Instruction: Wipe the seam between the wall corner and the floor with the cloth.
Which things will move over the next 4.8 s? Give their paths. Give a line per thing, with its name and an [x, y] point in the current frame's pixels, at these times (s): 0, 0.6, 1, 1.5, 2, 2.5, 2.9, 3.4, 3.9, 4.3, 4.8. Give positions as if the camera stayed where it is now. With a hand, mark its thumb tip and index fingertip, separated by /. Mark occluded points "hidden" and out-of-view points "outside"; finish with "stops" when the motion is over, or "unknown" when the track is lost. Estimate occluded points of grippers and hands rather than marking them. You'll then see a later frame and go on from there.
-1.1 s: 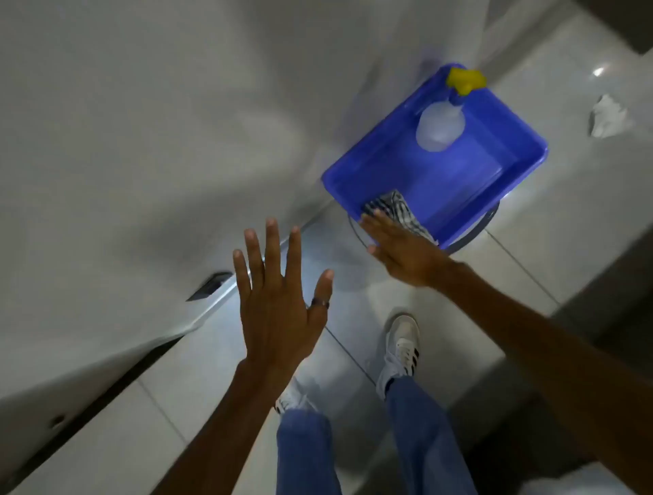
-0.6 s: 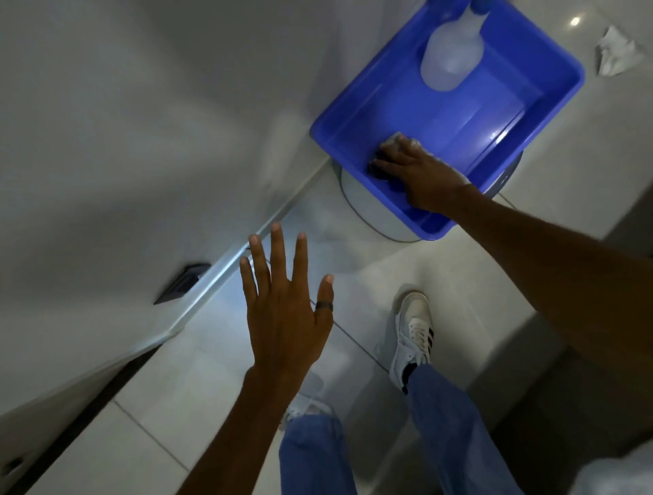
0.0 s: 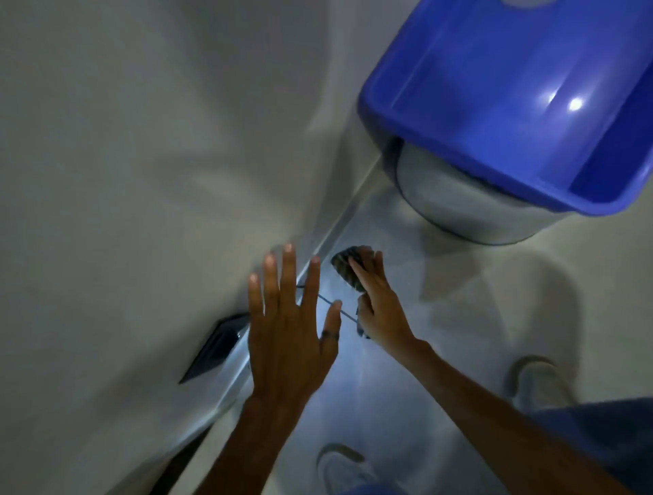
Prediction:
black and white checkered cloth: [351, 272] [369, 177] [324, 257] [345, 218] [370, 174] [322, 270] [369, 178] [341, 229] [358, 193] [244, 402] [307, 274]
left hand: [334, 300]/[303, 255] [298, 264]/[303, 223] [298, 249]/[312, 211] [306, 238]/[322, 201] [307, 238]/[325, 201] [306, 238]/[324, 201] [304, 239]/[321, 201] [308, 235]/[323, 197] [295, 264]/[305, 220] [266, 296]/[272, 252] [269, 292]/[273, 248]
right hand: [363, 294]/[352, 253] [368, 182]/[380, 173] [304, 267]/[332, 246] [330, 230]/[354, 215] [366, 182]/[378, 171] [303, 281]/[328, 258] [360, 176]/[381, 167] [325, 232]/[351, 211] [349, 198]/[370, 189] [224, 413]/[257, 360] [286, 284]/[318, 262]

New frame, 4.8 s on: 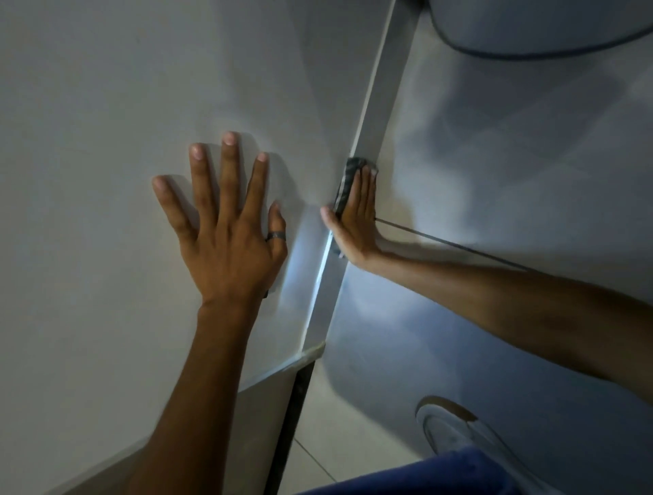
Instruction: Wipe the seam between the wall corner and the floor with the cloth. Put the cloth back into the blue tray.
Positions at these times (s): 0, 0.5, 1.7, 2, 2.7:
black and white checkered cloth: [346, 190] [341, 205] [378, 84] [341, 291] outside
left hand: [271, 201]/[249, 143] [272, 194]/[251, 139] [306, 165]/[285, 110] [302, 160]/[277, 112] outside
right hand: [322, 206]/[362, 176] [326, 216]/[358, 184] [367, 107]/[389, 75] [346, 258]/[341, 220] outside

